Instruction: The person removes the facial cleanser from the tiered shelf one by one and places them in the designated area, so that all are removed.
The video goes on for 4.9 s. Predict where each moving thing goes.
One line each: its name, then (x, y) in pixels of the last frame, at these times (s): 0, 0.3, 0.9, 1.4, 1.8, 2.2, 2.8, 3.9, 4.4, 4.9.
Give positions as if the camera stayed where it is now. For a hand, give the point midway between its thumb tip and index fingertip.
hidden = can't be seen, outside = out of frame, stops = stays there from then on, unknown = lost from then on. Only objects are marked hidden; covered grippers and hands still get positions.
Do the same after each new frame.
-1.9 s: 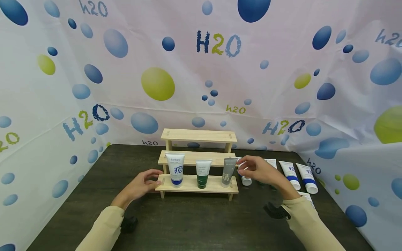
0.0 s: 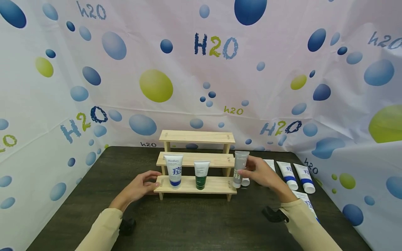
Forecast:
silver-gray cleanser tube: (239, 169) (247, 168) (262, 174) (269, 181) (272, 188) (275, 194) (281, 204) (284, 210) stops
right hand: (237, 167) (244, 166) (261, 170) (269, 177) (273, 180) (275, 186) (281, 196) (283, 203) (284, 199) (266, 185)

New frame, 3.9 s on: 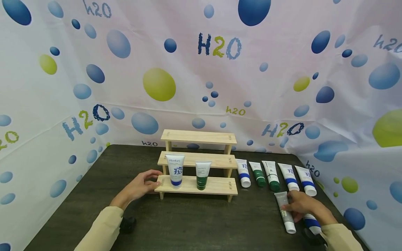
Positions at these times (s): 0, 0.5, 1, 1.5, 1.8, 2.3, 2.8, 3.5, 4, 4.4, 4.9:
white and green cleanser tube: (202, 175) (202, 175) (202, 175) (202, 175) (202, 175) (202, 175) (202, 175) (202, 175) (215, 174) (239, 174) (250, 178)
right hand: (284, 205) (285, 202) (267, 186) (248, 182) (237, 180) (220, 177) (210, 176) (204, 173) (217, 171) (241, 171) (253, 178)

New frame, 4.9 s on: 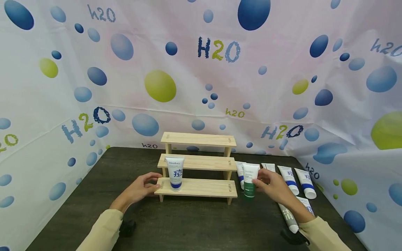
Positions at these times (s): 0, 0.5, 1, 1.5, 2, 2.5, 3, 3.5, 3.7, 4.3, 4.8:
white and green cleanser tube: (250, 181) (260, 191) (267, 201) (267, 206) (266, 209) (267, 211) (270, 209) stops
right hand: (253, 180) (264, 184) (269, 192) (269, 196) (269, 200) (271, 202) (270, 186) (246, 177) (237, 175) (212, 172) (195, 173)

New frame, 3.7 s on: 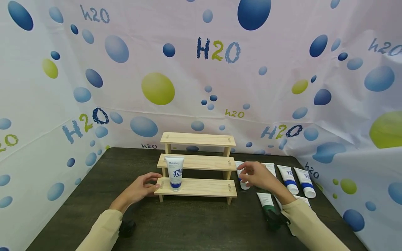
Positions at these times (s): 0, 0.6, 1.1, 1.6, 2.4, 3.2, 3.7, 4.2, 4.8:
white and blue cleanser tube: (175, 173) (175, 173) (175, 173) (175, 173) (177, 173) (207, 171) (233, 169) (247, 174) (250, 190)
right hand: (237, 174) (212, 172) (194, 173) (180, 172) (178, 173) (209, 169) (235, 167) (250, 171) (254, 184)

